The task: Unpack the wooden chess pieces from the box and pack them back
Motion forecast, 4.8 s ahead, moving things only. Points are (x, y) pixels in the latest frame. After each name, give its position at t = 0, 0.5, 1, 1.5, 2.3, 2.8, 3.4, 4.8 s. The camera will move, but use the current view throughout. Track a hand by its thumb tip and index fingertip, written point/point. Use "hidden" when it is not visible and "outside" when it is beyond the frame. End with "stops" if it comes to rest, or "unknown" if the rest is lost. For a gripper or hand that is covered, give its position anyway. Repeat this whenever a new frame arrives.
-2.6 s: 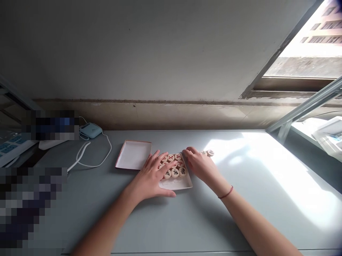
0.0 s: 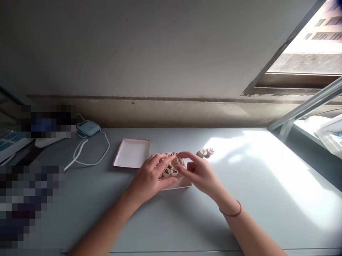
round wooden chess piece: (180, 162) (168, 178) (168, 181) stops
round wooden chess piece: (203, 152) (203, 152) (203, 152) (203, 152) (203, 152) (200, 153) (196, 154) (181, 181)
left hand: (175, 177)/(176, 159) (167, 182)/(172, 180) (169, 189)/(168, 189) (163, 184)/(166, 187) (159, 176)/(165, 179) (159, 175)/(163, 179) (169, 173)/(173, 168) (168, 182)/(176, 176)
right hand: (177, 163)/(177, 159) (180, 162)/(180, 158) (177, 174)/(176, 171) (174, 184)/(175, 180) (176, 183)/(172, 186) (189, 161)/(184, 159) (194, 157)/(189, 154) (180, 186)/(181, 183)

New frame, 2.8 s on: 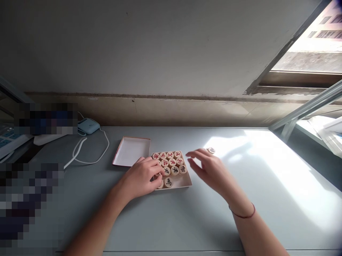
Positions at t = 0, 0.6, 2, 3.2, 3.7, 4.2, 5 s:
cardboard chess box base: (172, 171) (173, 173) (173, 172) (170, 162) (170, 160) (168, 159) (169, 156)
round wooden chess piece: (201, 153) (197, 154) (181, 180) (173, 166) stops
round wooden chess piece: (211, 151) (211, 151) (211, 151) (191, 158) (186, 167) (190, 164) (181, 165)
left hand: (159, 174)/(164, 179) (169, 172)/(174, 168) (168, 181)/(176, 176) (172, 175)/(176, 163) (177, 175)/(178, 163) (180, 176)/(179, 169) (169, 169)/(166, 162)
right hand: (190, 161)/(185, 158) (195, 156)/(190, 153) (181, 186)/(181, 183) (188, 160)/(186, 157) (181, 171)/(178, 168) (188, 167)/(184, 166) (184, 170)/(183, 170)

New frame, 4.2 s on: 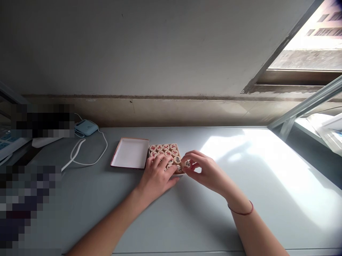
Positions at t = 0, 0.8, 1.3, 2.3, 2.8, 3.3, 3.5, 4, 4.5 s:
printed chess box lid: (130, 153) (130, 153) (130, 151) (163, 139) (165, 155) stops
round wooden chess piece: (187, 164) (179, 165) (178, 165) (178, 165) hidden hidden hidden hidden hidden
left hand: (178, 177)/(177, 169) (167, 169)/(164, 163) (144, 158)/(142, 167) (136, 146)/(138, 135) (149, 156)/(151, 152) (150, 159)/(150, 153) (147, 153)/(148, 150) (143, 145)/(144, 149) (144, 147)/(143, 152)
right hand: (185, 168)/(181, 166) (182, 170)/(181, 170) (183, 164)/(179, 160) (184, 159)/(182, 143) (181, 157)/(176, 153) (178, 163)/(175, 154) (182, 156)/(181, 157) (183, 143)/(184, 150) (183, 145)/(185, 152)

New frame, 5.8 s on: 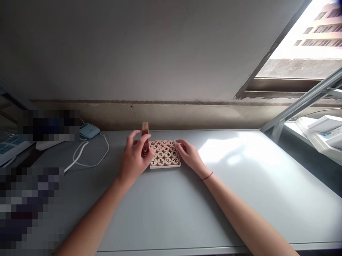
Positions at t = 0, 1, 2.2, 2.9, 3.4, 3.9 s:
cardboard chess box base: (165, 154) (164, 155) (157, 164) stops
printed chess box lid: (145, 139) (133, 152) (122, 162) stops
round wooden chess piece: hidden hidden (159, 150) (184, 145) (184, 145) hidden
left hand: (150, 147)/(149, 138) (145, 158)/(150, 155) (157, 150)/(155, 151) (143, 151)/(144, 153) (144, 153)/(143, 155) (148, 149)/(149, 152)
right hand: (176, 144)/(174, 143) (177, 149)/(173, 149) (162, 160)/(158, 151) (184, 146)/(182, 144) (183, 147)/(182, 145) (180, 146)/(178, 141)

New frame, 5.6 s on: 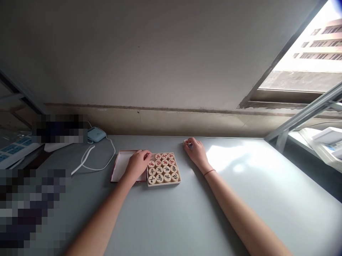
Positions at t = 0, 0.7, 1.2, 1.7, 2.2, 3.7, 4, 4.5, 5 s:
round wooden chess piece: hidden hidden hidden hidden hidden (170, 153) (195, 140) (192, 143) (192, 143)
round wooden chess piece: hidden hidden hidden hidden hidden hidden (160, 148) (166, 156) (193, 141)
left hand: (149, 154)/(152, 156) (150, 154)/(152, 156) (150, 154)/(152, 155) (150, 154)/(152, 155) (149, 154)/(153, 156) (169, 156)/(168, 154) (160, 152)/(157, 149) (164, 159)/(163, 153) (165, 160)/(167, 151)

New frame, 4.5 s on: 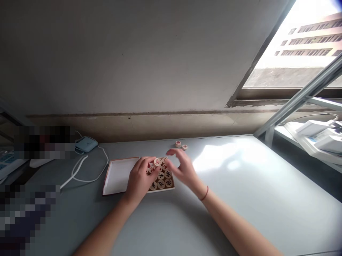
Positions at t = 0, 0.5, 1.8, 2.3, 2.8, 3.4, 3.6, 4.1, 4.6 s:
round wooden chess piece: (158, 162) (184, 144) stops
round wooden chess piece: hidden hidden hidden (163, 158) (191, 145) (189, 147) stops
round wooden chess piece: hidden hidden hidden hidden (156, 154) (162, 160) (194, 143) (191, 144) (189, 143)
left hand: (156, 165)/(155, 159) (157, 166)/(158, 158) (158, 161)/(156, 167) (163, 160)/(161, 159) (156, 159)/(157, 152) (162, 164)/(162, 157) (162, 164)/(162, 155) (160, 164)/(162, 157) (159, 163)/(161, 159)
right hand: (168, 159)/(168, 155) (182, 149)/(182, 146) (169, 158)/(167, 154) (165, 164)/(161, 159) (193, 145)/(191, 147) (166, 160)/(163, 157) (190, 144)/(189, 142) stops

